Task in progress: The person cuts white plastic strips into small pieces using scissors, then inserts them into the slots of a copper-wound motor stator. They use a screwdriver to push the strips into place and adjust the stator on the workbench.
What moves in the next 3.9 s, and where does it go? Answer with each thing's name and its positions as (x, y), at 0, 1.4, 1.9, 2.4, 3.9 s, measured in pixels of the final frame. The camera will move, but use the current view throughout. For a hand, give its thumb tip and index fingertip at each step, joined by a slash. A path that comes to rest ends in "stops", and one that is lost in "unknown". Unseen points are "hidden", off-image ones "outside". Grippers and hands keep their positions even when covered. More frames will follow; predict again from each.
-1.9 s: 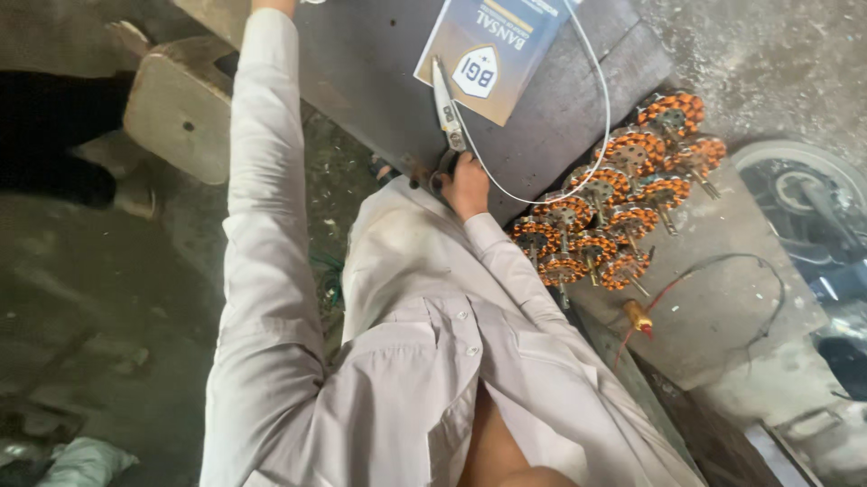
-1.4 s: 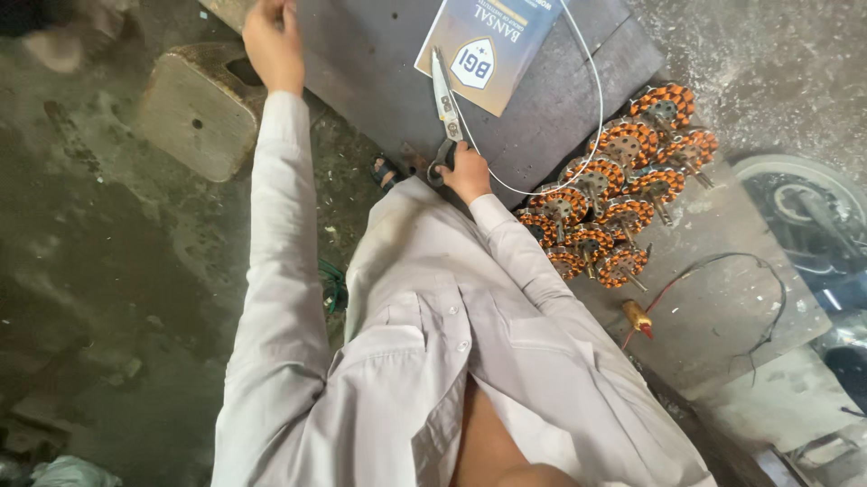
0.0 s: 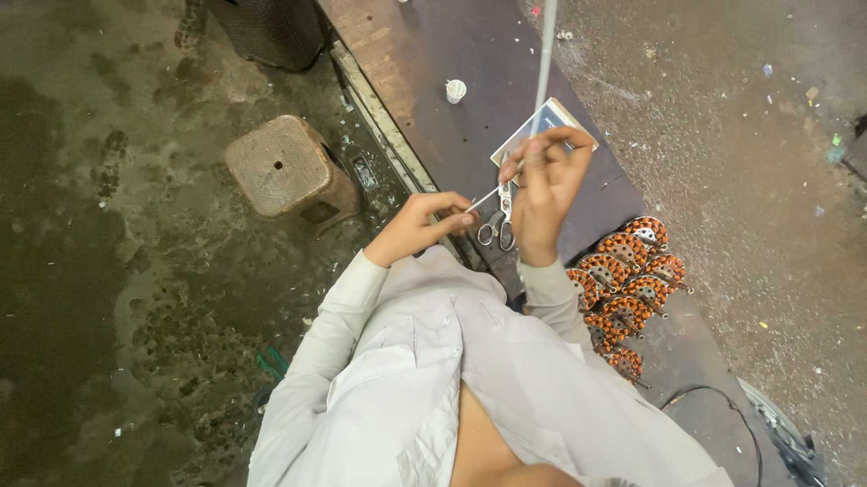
long white plastic strip: (532, 133) (434, 176) (412, 327) (350, 404) outside
left hand: (464, 220)/(468, 211) (448, 103)/(457, 106) (398, 328)/(419, 342) (337, 399)/(339, 405) outside
right hand: (541, 145)/(553, 135) (439, 232)/(440, 234) (402, 333)/(411, 329) (328, 412)/(332, 412) outside

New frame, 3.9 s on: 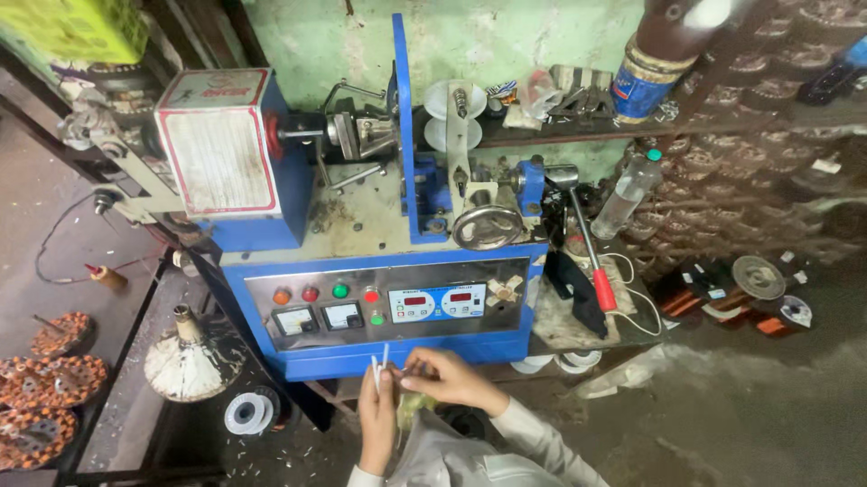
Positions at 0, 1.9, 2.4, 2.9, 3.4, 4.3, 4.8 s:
long white plastic strip: (379, 368) outside outside outside outside outside outside
black smartphone: hidden hidden (449, 461) outside hidden hidden hidden
left hand: (383, 373)/(396, 374) outside outside outside outside outside outside

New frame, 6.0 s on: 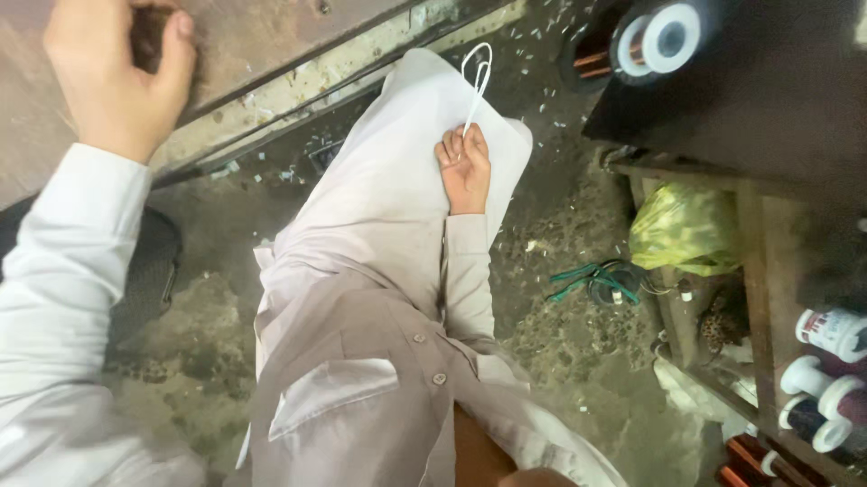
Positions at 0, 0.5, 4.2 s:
long white plastic strip: (475, 84) (456, 70) hidden
left hand: (158, 45)/(146, 38) (193, 10)/(177, 4) unknown
right hand: (472, 118)/(464, 127) (476, 91)/(466, 85) outside

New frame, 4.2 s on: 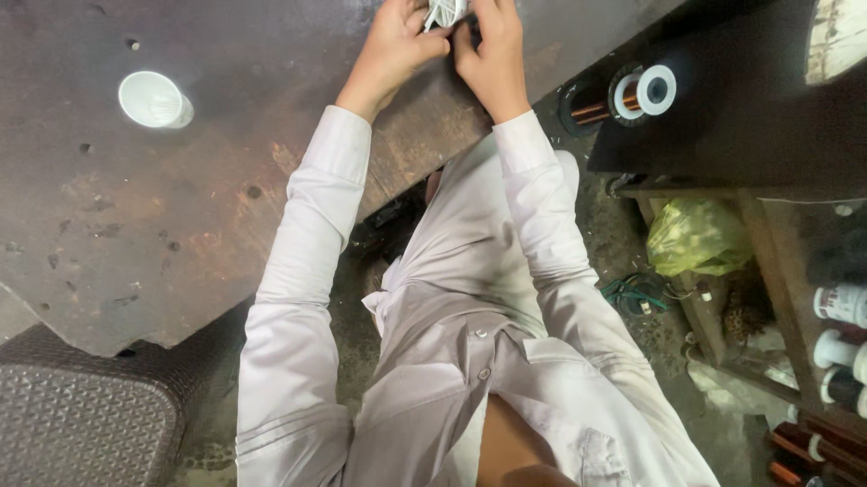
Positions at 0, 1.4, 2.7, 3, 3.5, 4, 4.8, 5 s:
white paper cup: (451, 8) (452, 9) outside outside outside (427, 2) outside outside
bunch of short white plastic pieces: (442, 12) (425, 17) (422, 3) (419, 2) (389, 4) (378, 15) (375, 31) (375, 31)
right hand: (457, 16)/outside (467, 29)/outside (475, 11)/outside (477, 7)/outside outside (441, 14)/outside outside outside

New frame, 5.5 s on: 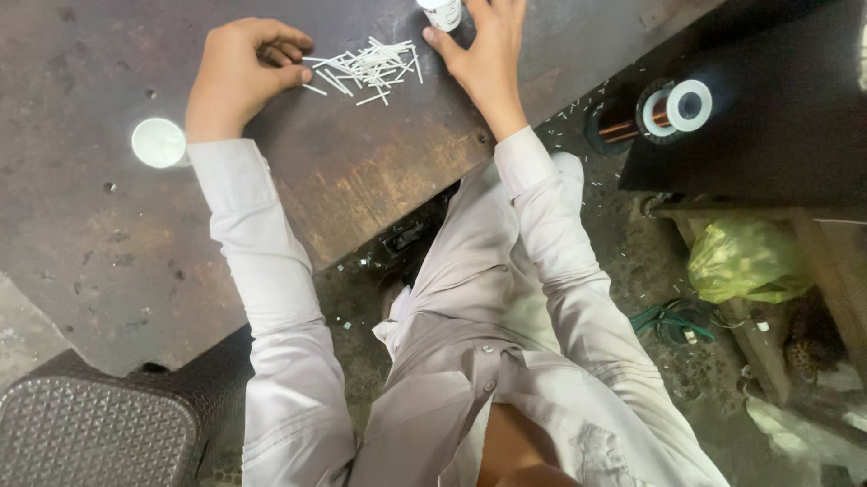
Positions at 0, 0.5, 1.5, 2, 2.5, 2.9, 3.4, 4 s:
copper-wound motor stator: hidden hidden hidden hidden (728, 7) (379, 182) (423, 146) (406, 197)
left hand: (304, 73)/(303, 40) (334, 75)/(338, 48) (261, 40)/(265, 48) (242, 45)/(248, 53) (252, 3)/outside (270, 167)/(256, 139) (353, 272)/(305, 217) (359, 240)/(334, 237)

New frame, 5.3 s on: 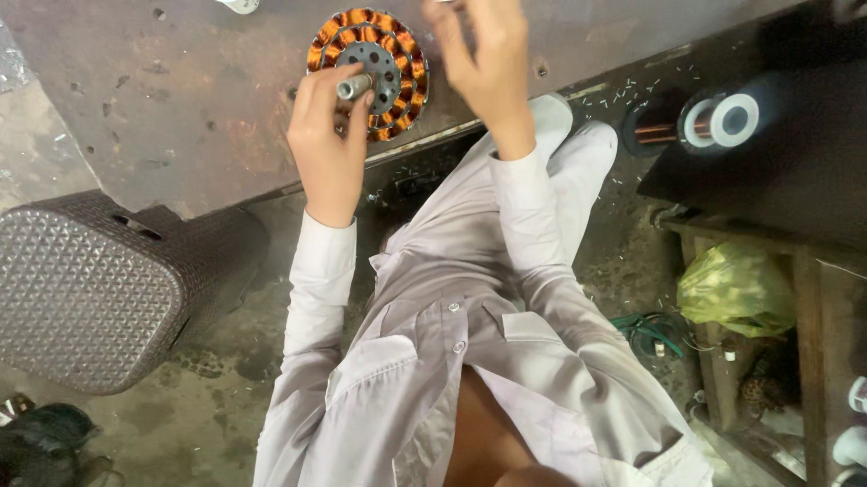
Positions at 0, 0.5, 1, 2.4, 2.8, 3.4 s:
copper-wound motor stator: (367, 76) (360, 80) (390, 147) stops
single short white plastic piece: hidden hidden (525, 27) (465, 167) stops
left hand: (369, 97)/(354, 70) (363, 119)/(351, 107) (372, 148)/(367, 142) (437, 184)/(428, 174) (439, 184)/(430, 172) (437, 181)/(430, 162)

